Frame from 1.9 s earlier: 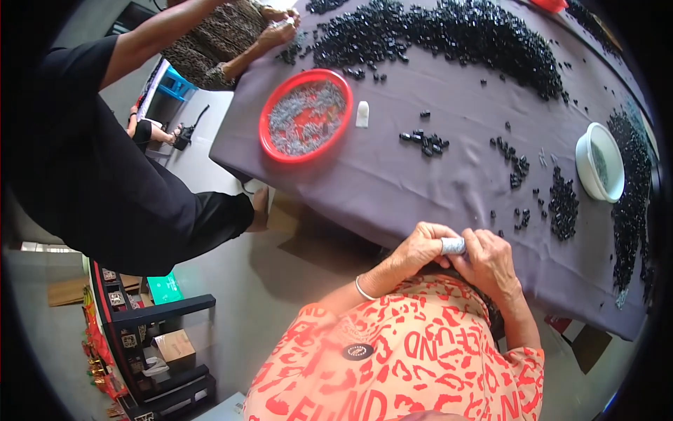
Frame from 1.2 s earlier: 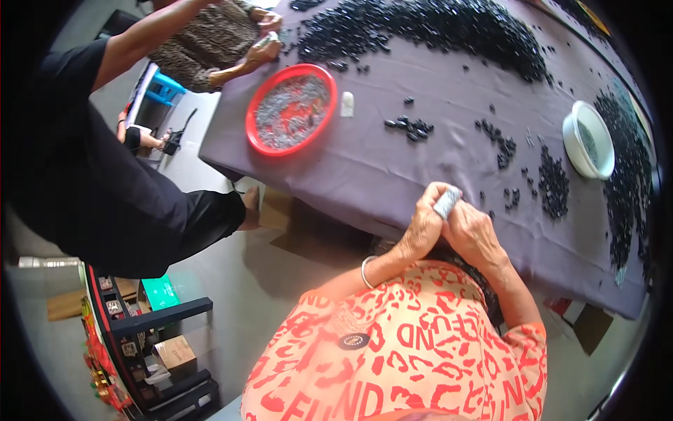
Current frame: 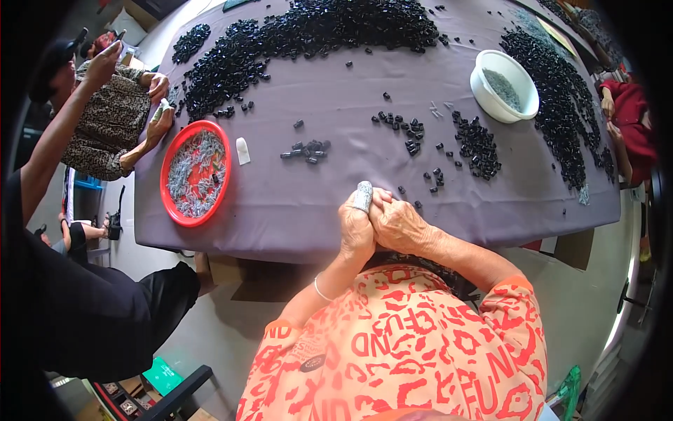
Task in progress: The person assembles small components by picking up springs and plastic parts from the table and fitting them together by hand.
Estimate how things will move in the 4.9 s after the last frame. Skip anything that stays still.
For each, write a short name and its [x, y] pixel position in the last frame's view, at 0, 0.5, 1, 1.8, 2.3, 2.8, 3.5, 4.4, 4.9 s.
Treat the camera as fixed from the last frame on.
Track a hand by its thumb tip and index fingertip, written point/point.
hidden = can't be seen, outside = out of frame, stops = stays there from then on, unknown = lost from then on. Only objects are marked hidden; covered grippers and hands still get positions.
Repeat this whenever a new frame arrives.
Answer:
black plastic socket: [427, 169] hidden hidden hidden [391, 202] [389, 174] stops
left hand: [364, 185]/[378, 202] [362, 184]/[377, 201] [350, 178]/[374, 205] [359, 194]/[376, 196] [316, 194]/[326, 193] [214, 172]/[208, 167] [390, 209]/[393, 195] [382, 231]/[386, 213] [381, 232]/[387, 217]
right hand: [373, 218]/[369, 201] [374, 219]/[372, 203] [371, 215]/[369, 203] [373, 199]/[374, 180] [394, 206]/[391, 191] [415, 167]/[409, 159] [421, 182]/[415, 174] [418, 165]/[417, 156] [405, 156]/[405, 151]

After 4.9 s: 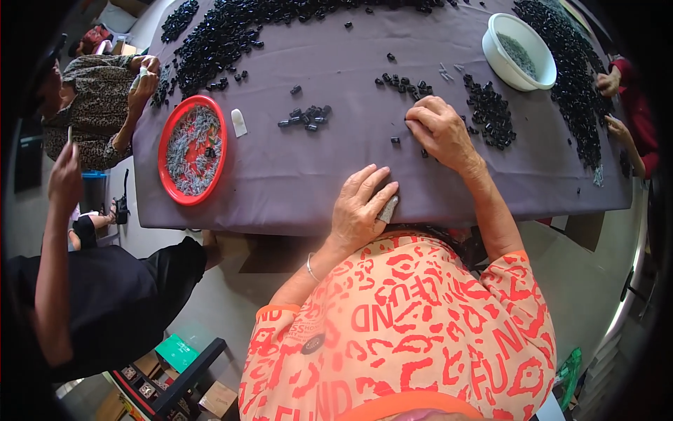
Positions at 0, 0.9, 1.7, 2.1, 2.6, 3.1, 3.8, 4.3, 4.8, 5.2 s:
black plastic socket: hidden hidden [402, 162] [419, 176] [413, 187] [399, 182] [380, 169] [382, 168] [379, 164] [377, 169]
small metal spring: hidden hidden hidden hidden hidden hidden hidden hidden [416, 138] [385, 167]
left hand: [388, 201]/[394, 186] [392, 204]/[394, 188] [385, 198]/[388, 184] [378, 190]/[380, 180] [398, 197]/[394, 178] [388, 191]/[389, 177] [374, 174]/[372, 168] [380, 174]/[377, 167] [373, 172]/[370, 162] [370, 175]/[370, 164]
right hand: [413, 122]/[412, 116] [392, 113]/[391, 102] [402, 168]/[402, 153] [426, 174]/[422, 164] [418, 183]/[415, 176] [403, 187]/[398, 182] [451, 79]/[452, 75] [445, 74]/[451, 73] [419, 143]/[419, 139] [394, 169]/[394, 164]

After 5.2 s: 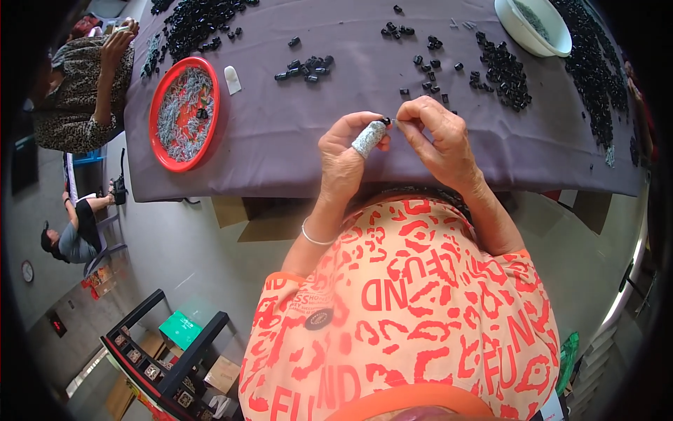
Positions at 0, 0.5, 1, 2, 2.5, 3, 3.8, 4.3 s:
black plastic socket: [404, 92] [404, 92] [405, 101] [407, 121] [401, 132] stops
black plastic socket: [386, 121] [377, 92] [392, 61] stops
small metal spring: [394, 119] [441, 110] [444, 112] [411, 122] [403, 132] [399, 128] stops
left hand: [378, 129]/[377, 116] [368, 101]/[369, 88] [401, 97]/[398, 88] [392, 119]/[396, 110] [389, 130]/[392, 122] [383, 130]/[385, 120] [388, 133]/[393, 126] [386, 134]/[392, 130]
right hand: [404, 122]/[405, 116] [448, 114]/[449, 110] [453, 115]/[454, 111] [421, 124]/[422, 119] [412, 134]/[411, 128] [401, 135]/[402, 128] [409, 129]/[409, 126] [405, 135]/[404, 126]

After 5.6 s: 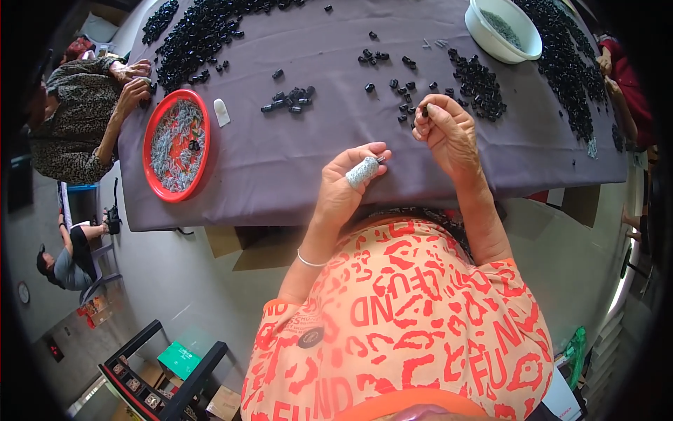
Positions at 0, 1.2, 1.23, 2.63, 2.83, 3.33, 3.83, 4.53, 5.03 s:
black plastic cap: hidden hidden hidden [414, 144] [410, 144] [407, 144] [401, 160] [396, 164] [388, 160]
left hand: [367, 162]/[374, 153] [365, 162]/[369, 154] [365, 162]/[369, 154] [378, 165]/[380, 156] [377, 165]/[379, 157] [371, 166]/[373, 157] [380, 176]/[378, 163] [383, 177]/[381, 162] [379, 173]/[375, 160]
right hand: [432, 107]/[423, 101] [377, 86]/[373, 75] [377, 85]/[373, 75] [425, 143]/[414, 131] [418, 143]/[406, 128] [408, 148]/[404, 134] [407, 166]/[404, 152] [403, 170]/[397, 159] [395, 165]/[391, 155]

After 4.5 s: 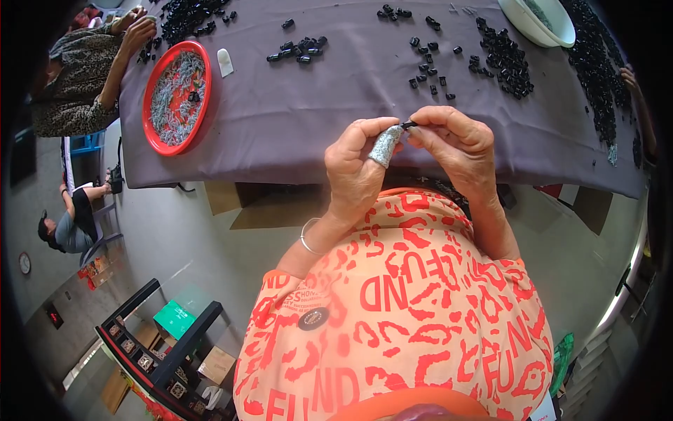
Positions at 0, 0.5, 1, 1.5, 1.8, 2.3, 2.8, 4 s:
left hand: [394, 137]/[393, 121] [390, 132]/[388, 119] [389, 133]/[388, 120] [386, 134]/[391, 122] [384, 135]/[388, 121] [393, 126]/[393, 123] [392, 126]/[387, 124] [304, 66]/[305, 55]
right hand: [417, 133]/[412, 119] [409, 127]/[405, 115] [409, 127]/[404, 119] [408, 126]/[400, 115] [406, 123]/[396, 107] [404, 125]/[399, 102] [401, 129]/[396, 104] [464, 63]/[464, 53]

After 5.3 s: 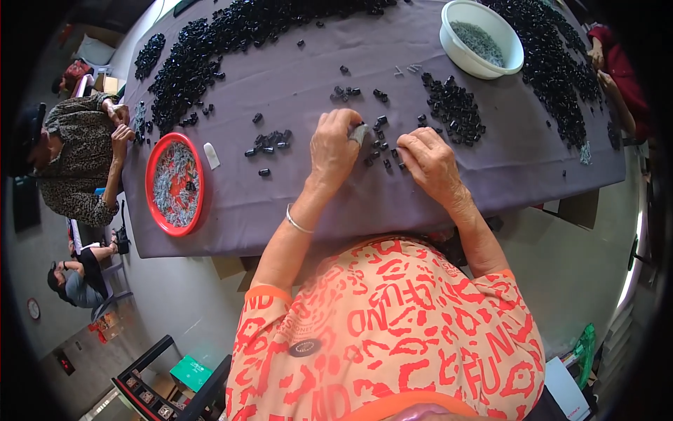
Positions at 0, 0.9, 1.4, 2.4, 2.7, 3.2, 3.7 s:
black plastic socket: hidden [360, 119] [352, 135] [367, 182] stops
left hand: [360, 131]/[356, 123] [348, 127]/[352, 119] [344, 143]/[345, 132] [362, 191]/[359, 175] stops
right hand: [405, 148]/[403, 141] [408, 88]/[407, 80] [401, 95]/[401, 89] [380, 183]/[380, 177] [379, 185]/[379, 179] stops

